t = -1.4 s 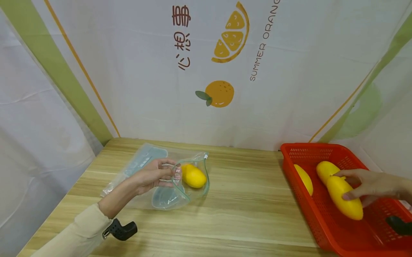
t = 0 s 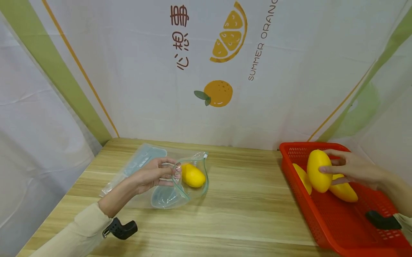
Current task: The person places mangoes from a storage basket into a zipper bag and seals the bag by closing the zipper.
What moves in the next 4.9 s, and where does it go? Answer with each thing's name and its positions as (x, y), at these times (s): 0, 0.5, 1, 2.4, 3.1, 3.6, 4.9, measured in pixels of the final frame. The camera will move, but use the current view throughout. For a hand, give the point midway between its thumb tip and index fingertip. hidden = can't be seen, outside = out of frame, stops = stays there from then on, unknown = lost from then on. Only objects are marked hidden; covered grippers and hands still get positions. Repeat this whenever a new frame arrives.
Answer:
yellow mango: (319, 171) (311, 167) (304, 164) (276, 158) (256, 159) (242, 160) (216, 169)
right hand: (319, 161) (312, 156) (303, 154) (273, 151) (252, 151) (239, 154) (212, 163)

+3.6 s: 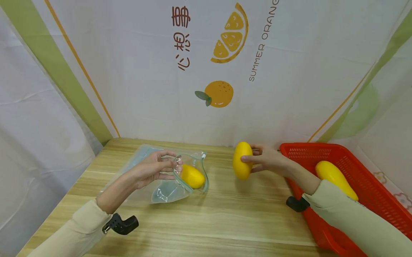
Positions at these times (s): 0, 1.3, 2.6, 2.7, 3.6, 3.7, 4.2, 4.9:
yellow mango: (243, 161) (217, 169) (202, 175) (201, 175) (197, 174) (195, 173) (163, 180) (163, 176)
left hand: (174, 161) (175, 161) (176, 160) (176, 160) (176, 158) (177, 156) (169, 152) (169, 140)
right hand: (239, 154) (213, 163) (197, 169) (196, 169) (193, 170) (192, 170) (212, 164) (228, 168)

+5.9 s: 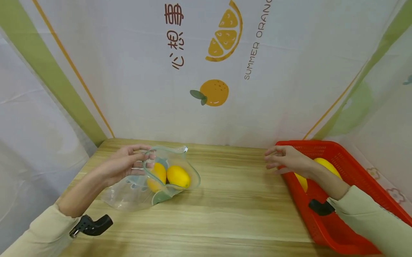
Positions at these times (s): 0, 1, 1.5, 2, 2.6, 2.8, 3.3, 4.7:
clear zipper bag: (153, 178) (161, 176) (162, 176) (167, 179) (180, 173) (180, 174) (182, 174) (185, 174)
yellow mango: (178, 176) (179, 178) (180, 179) (185, 179) (189, 177) (196, 176) stops
yellow mango: (156, 177) (155, 179) (155, 180) (165, 183) (171, 187) (178, 188) stops
left hand: (148, 153) (161, 153) (161, 156) (153, 154) (155, 146) (157, 149) (162, 150) (167, 150)
right hand: (263, 157) (196, 180) (199, 191) (208, 172) (211, 153) (218, 153) (255, 152) (300, 163)

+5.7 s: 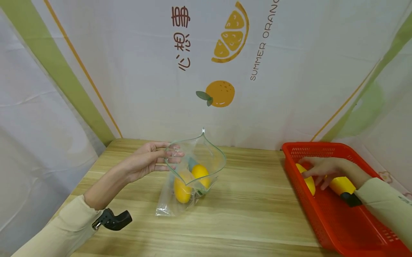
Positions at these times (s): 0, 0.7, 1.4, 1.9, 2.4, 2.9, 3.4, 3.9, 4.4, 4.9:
yellow mango: (306, 179) (307, 180) (315, 178) (322, 173) (323, 168) (324, 158) (320, 153) (308, 150) (289, 150) (271, 149)
left hand: (171, 150) (173, 152) (179, 151) (183, 150) stops
right hand: (299, 172) (298, 174) (308, 171) (316, 166) (318, 160) (321, 151) (319, 145) (312, 140) (288, 141) (270, 142)

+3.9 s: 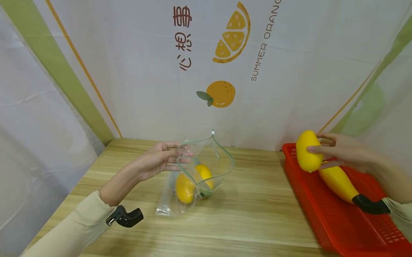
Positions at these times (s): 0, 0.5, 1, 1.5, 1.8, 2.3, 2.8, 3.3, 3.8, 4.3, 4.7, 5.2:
yellow mango: (309, 151) (290, 150) (273, 150) (264, 147) (258, 147) (249, 146) (241, 147) (233, 150) (217, 172) stops
left hand: (182, 152) (183, 152) (184, 152) (185, 151) (186, 150) (189, 149) (195, 147) (197, 147) (193, 145) (190, 147) stops
right hand: (312, 141) (289, 141) (271, 143) (261, 140) (255, 140) (246, 139) (236, 140) (228, 143) (232, 142) (252, 145) (264, 146) (277, 145)

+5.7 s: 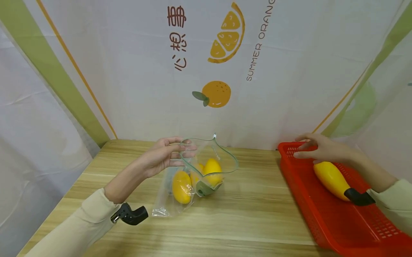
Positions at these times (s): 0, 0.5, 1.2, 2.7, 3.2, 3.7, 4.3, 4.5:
long yellow mango: (333, 181) (333, 181) (333, 181) hidden hidden (333, 183) (338, 174) (337, 173)
right hand: (293, 148) (315, 160) (318, 168) unknown

